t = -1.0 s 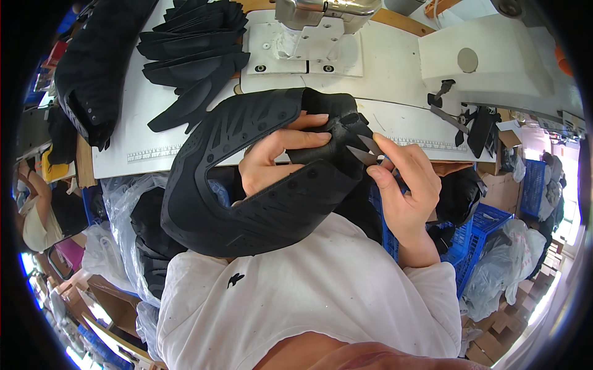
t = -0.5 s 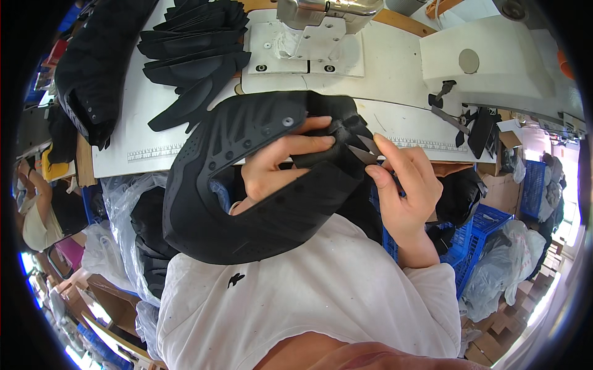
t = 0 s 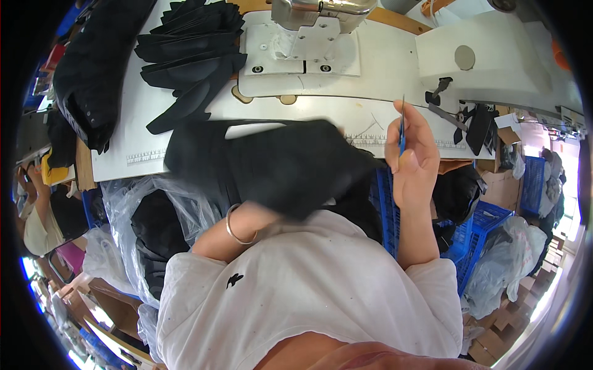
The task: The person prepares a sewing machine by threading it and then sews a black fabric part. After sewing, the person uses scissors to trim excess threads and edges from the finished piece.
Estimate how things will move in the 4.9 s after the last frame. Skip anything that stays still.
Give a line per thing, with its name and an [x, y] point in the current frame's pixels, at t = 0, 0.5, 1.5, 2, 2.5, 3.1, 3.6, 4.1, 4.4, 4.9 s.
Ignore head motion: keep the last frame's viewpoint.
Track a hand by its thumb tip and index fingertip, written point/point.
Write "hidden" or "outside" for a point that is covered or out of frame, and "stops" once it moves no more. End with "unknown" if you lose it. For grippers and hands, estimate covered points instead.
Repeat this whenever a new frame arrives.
black shoe upper: [278, 166] [322, 115] [278, 122] [270, 133] [279, 127] [322, 104] [329, 97] stops
blue-handled thread snips: [402, 132] [397, 143] [398, 137] [368, 159] [383, 147] [402, 145] [418, 134] [440, 100] [447, 119] [406, 139]
left hand: [335, 167]/[333, 154] [323, 142]/[313, 108] [293, 154]/[298, 141] [302, 159]/[308, 139] [292, 150]/[299, 135] [330, 130]/[333, 114] [322, 108]/[341, 104] stops
right hand: [401, 145]/[392, 103] [353, 148]/[344, 131] [382, 142]/[371, 121] [363, 172]/[361, 150] [369, 161]/[371, 139] [375, 131]/[377, 129] [389, 118]/[378, 132] [426, 94]/[435, 86] [427, 122]/[444, 93] [396, 152]/[411, 120]

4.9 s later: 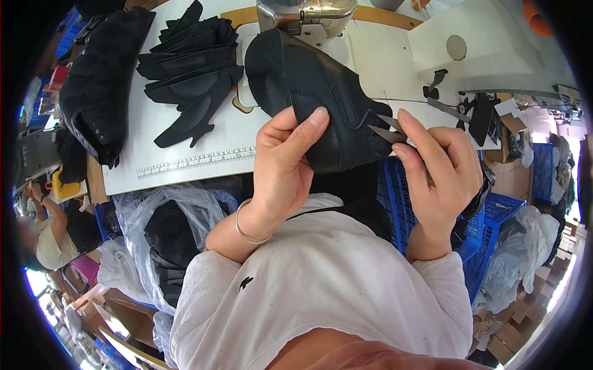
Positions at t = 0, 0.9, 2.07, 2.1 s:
blue-handled thread snips: [400, 135] [390, 149] [413, 144] [408, 144]
left hand: [316, 111]/[332, 105] [328, 117]/[335, 114] stops
right hand: [392, 149]/[402, 116] [376, 160]/[386, 132] [400, 150]/[411, 131] [396, 153]/[408, 133]

